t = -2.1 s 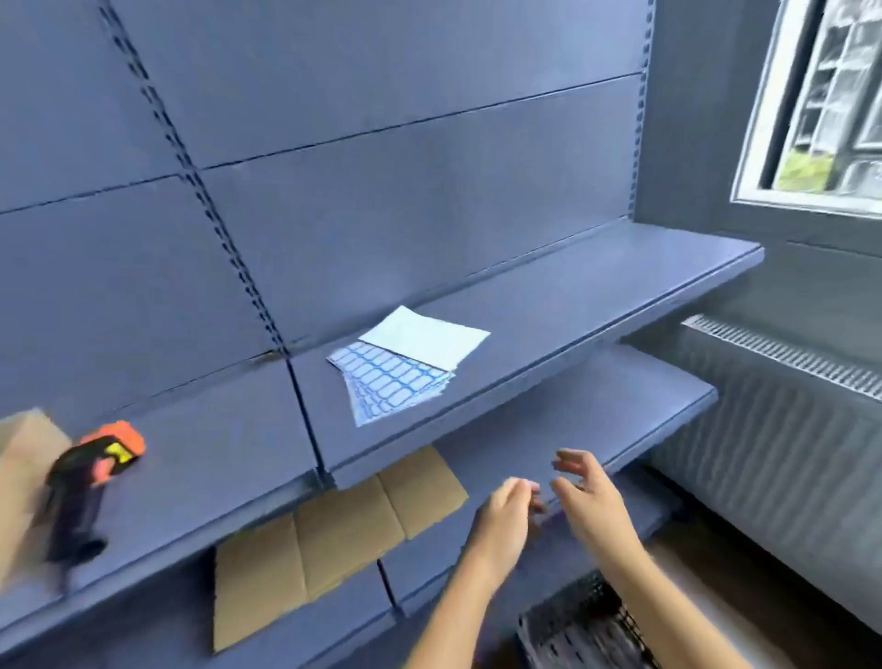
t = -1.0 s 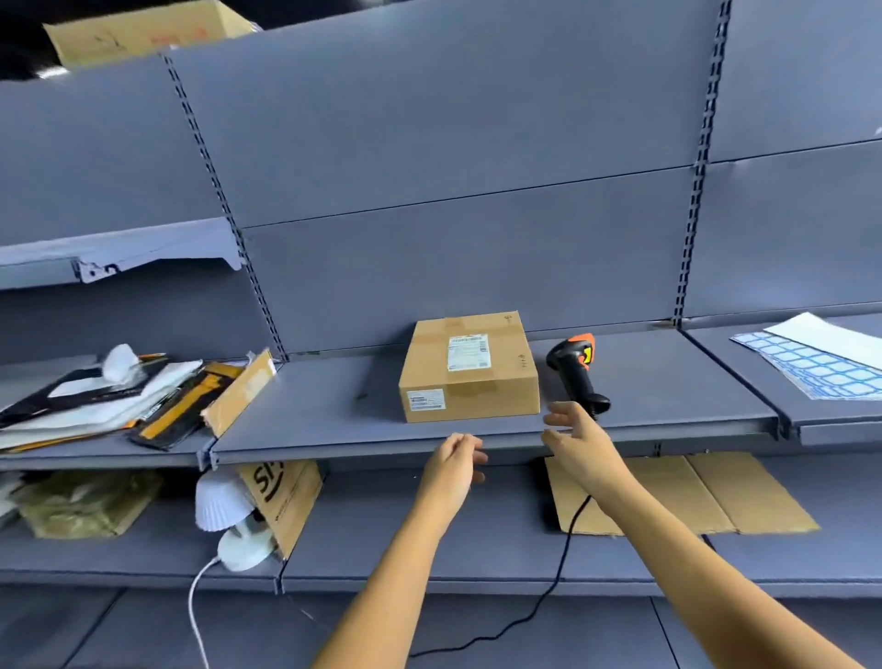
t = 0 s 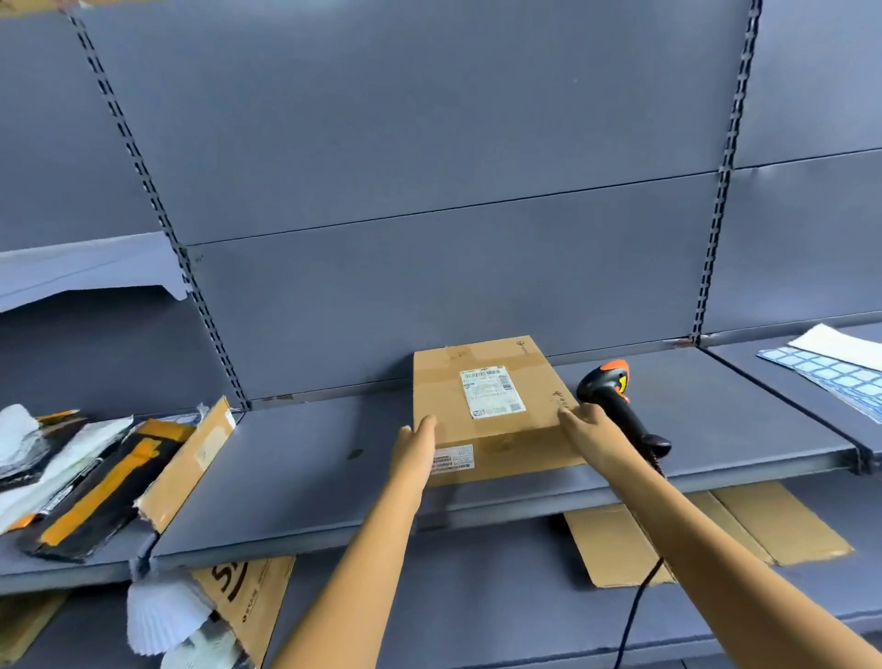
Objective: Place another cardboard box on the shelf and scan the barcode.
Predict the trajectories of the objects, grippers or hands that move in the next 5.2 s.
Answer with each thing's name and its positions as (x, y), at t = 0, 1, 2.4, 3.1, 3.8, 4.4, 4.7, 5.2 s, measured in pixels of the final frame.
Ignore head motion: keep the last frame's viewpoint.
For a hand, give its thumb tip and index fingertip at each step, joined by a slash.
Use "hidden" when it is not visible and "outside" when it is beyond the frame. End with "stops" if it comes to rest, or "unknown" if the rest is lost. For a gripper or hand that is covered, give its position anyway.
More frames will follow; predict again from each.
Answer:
flat brown cardboard box with shipping label: (492, 407) (483, 376) (485, 365) (483, 365) (467, 370) (443, 385) (441, 383) (511, 355)
black and orange barcode scanner: (617, 404) (610, 401) (538, 415) (540, 419) (624, 394) (552, 394) (549, 395) (572, 417)
left hand: (431, 416)/(428, 433) (431, 387)/(414, 394) (422, 383)/(418, 388) (421, 380)/(419, 387) (394, 378)/(402, 400) (368, 387)/(365, 414) (365, 387)/(363, 414) (423, 362)/(412, 384)
right hand: (558, 407)/(565, 412) (600, 433)/(627, 410) (512, 437)/(523, 434) (515, 443)/(522, 433) (606, 400)/(615, 397) (556, 416)/(548, 393) (541, 416)/(540, 390) (610, 379)/(589, 355)

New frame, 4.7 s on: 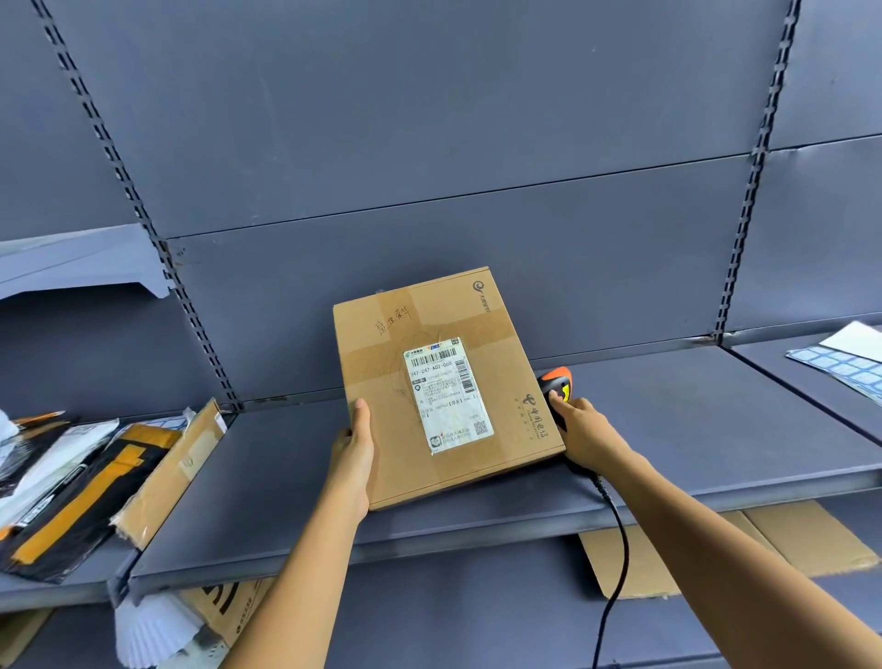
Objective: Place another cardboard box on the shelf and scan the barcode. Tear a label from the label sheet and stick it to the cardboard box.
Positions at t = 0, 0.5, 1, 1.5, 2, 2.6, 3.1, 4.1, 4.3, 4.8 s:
flat brown cardboard box with shipping label: (442, 388) (573, 370) outside outside outside outside stops
black and orange barcode scanner: (560, 400) (589, 414) stops
sheet of blue-bordered handwritten labels: (857, 341) (857, 341) (857, 341) (857, 341) (857, 341) (857, 341) (877, 360) (798, 296) (761, 338) (767, 364)
left hand: (359, 395)/(358, 422) (421, 372)/(410, 392) (577, 390)/(593, 425) (641, 429)/(644, 419) (687, 360)/(686, 347) (706, 372)/(733, 373) (780, 341)/(796, 348) (860, 315)/(834, 319) (821, 321)/(822, 317) (759, 313)/(765, 317)
right hand: (551, 424)/(550, 394) (634, 392)/(608, 363) outside/(879, 373) outside outside/(868, 358) (841, 368)/(828, 392) outside outside outside outside

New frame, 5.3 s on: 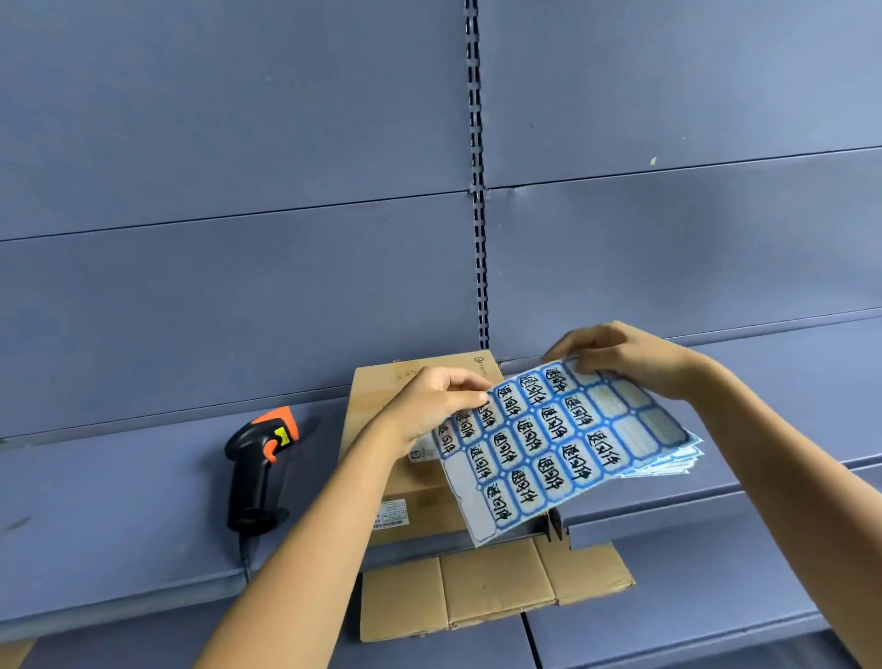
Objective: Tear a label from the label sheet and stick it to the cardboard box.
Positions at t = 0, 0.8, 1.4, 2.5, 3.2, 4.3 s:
sheet of blue-bordered handwritten labels: (554, 441) (535, 387) (566, 380) (624, 397) (624, 387) (618, 382)
small blue-bordered sticker label: (445, 439) (498, 403) (524, 388) (522, 401) (521, 401) (530, 399)
left hand: (485, 393)/(498, 391) (482, 361)/(474, 354) (519, 382)/(515, 382) (521, 396)/(518, 399) (525, 397)/(523, 397) (521, 397)/(520, 405)
right hand: (571, 370)/(548, 368) (534, 404)/(543, 385) (537, 399)/(539, 387) (535, 400)/(535, 400) (536, 400)/(542, 403) (539, 403)/(546, 406)

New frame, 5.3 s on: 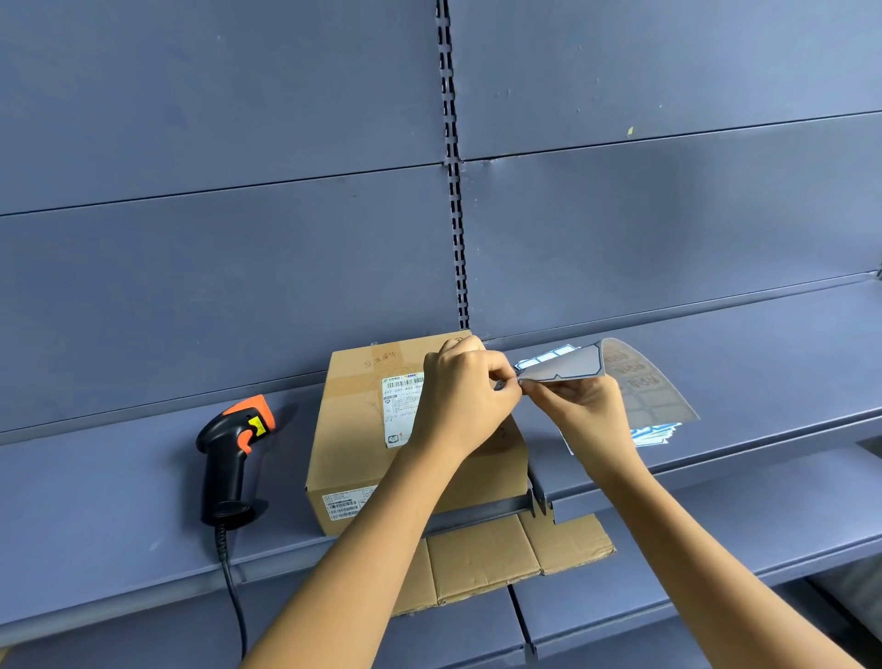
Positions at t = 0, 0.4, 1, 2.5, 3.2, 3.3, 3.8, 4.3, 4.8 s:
sheet of blue-bordered handwritten labels: (609, 372) (601, 362) (581, 371) (605, 308) (593, 389) stops
small blue-bordered sticker label: (511, 379) (515, 374) (520, 372) (502, 347) (518, 361) (517, 364) (506, 367) (493, 374) (468, 425)
left hand: (511, 375)/(512, 384) (510, 369)/(515, 378) (507, 369)/(518, 371) (488, 345)/(499, 349) (506, 364)/(514, 371) (508, 364)/(509, 373) (482, 367)/(490, 385) (483, 381)/(480, 396) (392, 417)/(393, 432)
right hand: (522, 382)/(516, 377) (523, 378)/(517, 373) (535, 383)/(529, 372) (627, 314)/(613, 313) (588, 365)/(593, 379) (540, 349)/(552, 372) (512, 363)/(528, 381) (505, 369)/(507, 386) (480, 413)/(485, 421)

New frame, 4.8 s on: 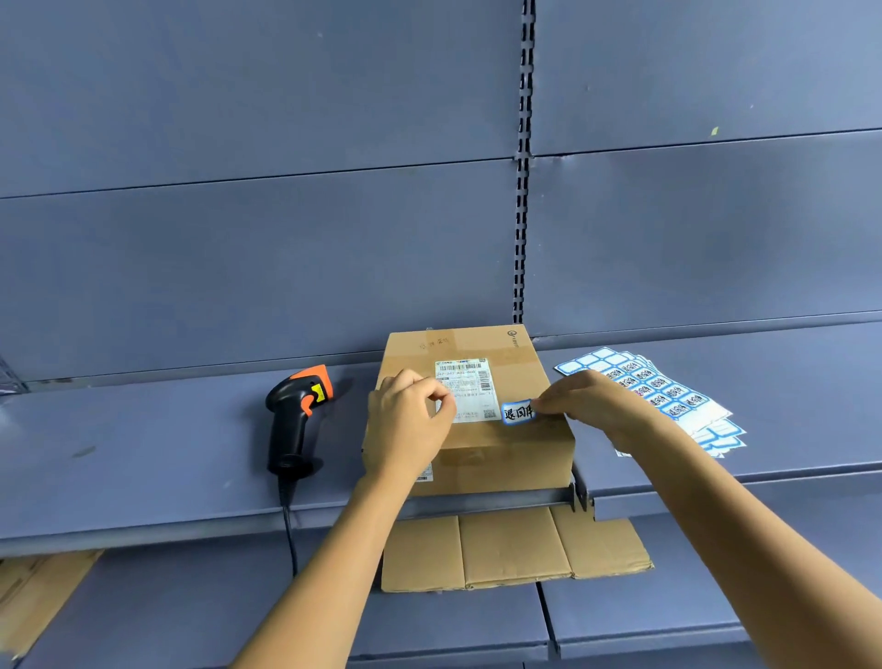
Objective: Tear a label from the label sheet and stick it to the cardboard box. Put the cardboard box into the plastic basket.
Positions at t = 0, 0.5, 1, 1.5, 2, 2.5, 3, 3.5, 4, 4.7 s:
flat brown cardboard box with shipping label: (471, 407) (471, 407) (471, 407) (471, 407) (469, 408) (509, 357) outside outside outside outside
small blue-bordered sticker label: (517, 412) (519, 418) (519, 418) (518, 419) (518, 419) (578, 445) outside hidden outside outside
left hand: (444, 395)/(444, 410) (455, 398)/(457, 407) (491, 414)/(506, 409) (487, 413)/(500, 412) (399, 408)/(394, 410) (433, 394)/(406, 357) outside/(682, 614) outside outside outside
right hand: (530, 402)/(533, 410) (529, 406)/(548, 411) (526, 408)/(544, 413) (549, 391)/(552, 400) (534, 425)/(536, 414) (577, 433)/(616, 411) outside unknown

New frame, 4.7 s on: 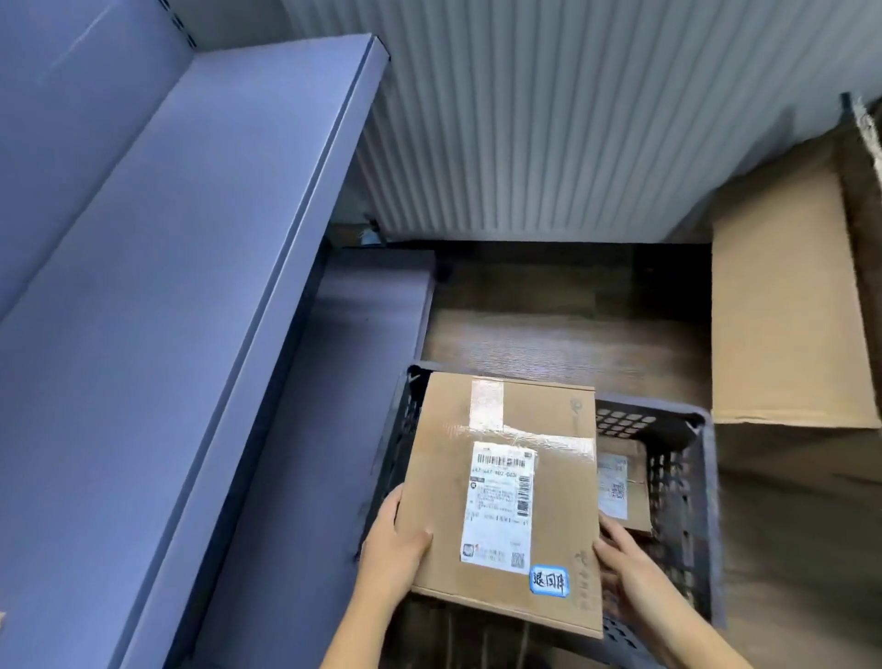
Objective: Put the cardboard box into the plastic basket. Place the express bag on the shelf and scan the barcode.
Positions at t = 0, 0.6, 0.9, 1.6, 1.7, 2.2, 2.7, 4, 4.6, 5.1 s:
flat brown cardboard box with shipping label: (503, 499) (471, 483) (469, 491) (471, 490) (471, 490) (471, 490) (471, 490) (471, 490) hidden hidden
small blue-bordered sticker label: (549, 581) (496, 542) (494, 546) (488, 542) (488, 542) hidden hidden hidden hidden hidden
left hand: (424, 524)/(414, 480) (406, 505)/(411, 467) (417, 508)/(410, 484) (451, 502)/(445, 480) (452, 507)/(449, 485) outside unknown
right hand: (587, 544)/(581, 509) (527, 517)/(516, 497) (518, 520)/(505, 498) (493, 498)/(487, 481) (482, 506)/(475, 489) outside unknown

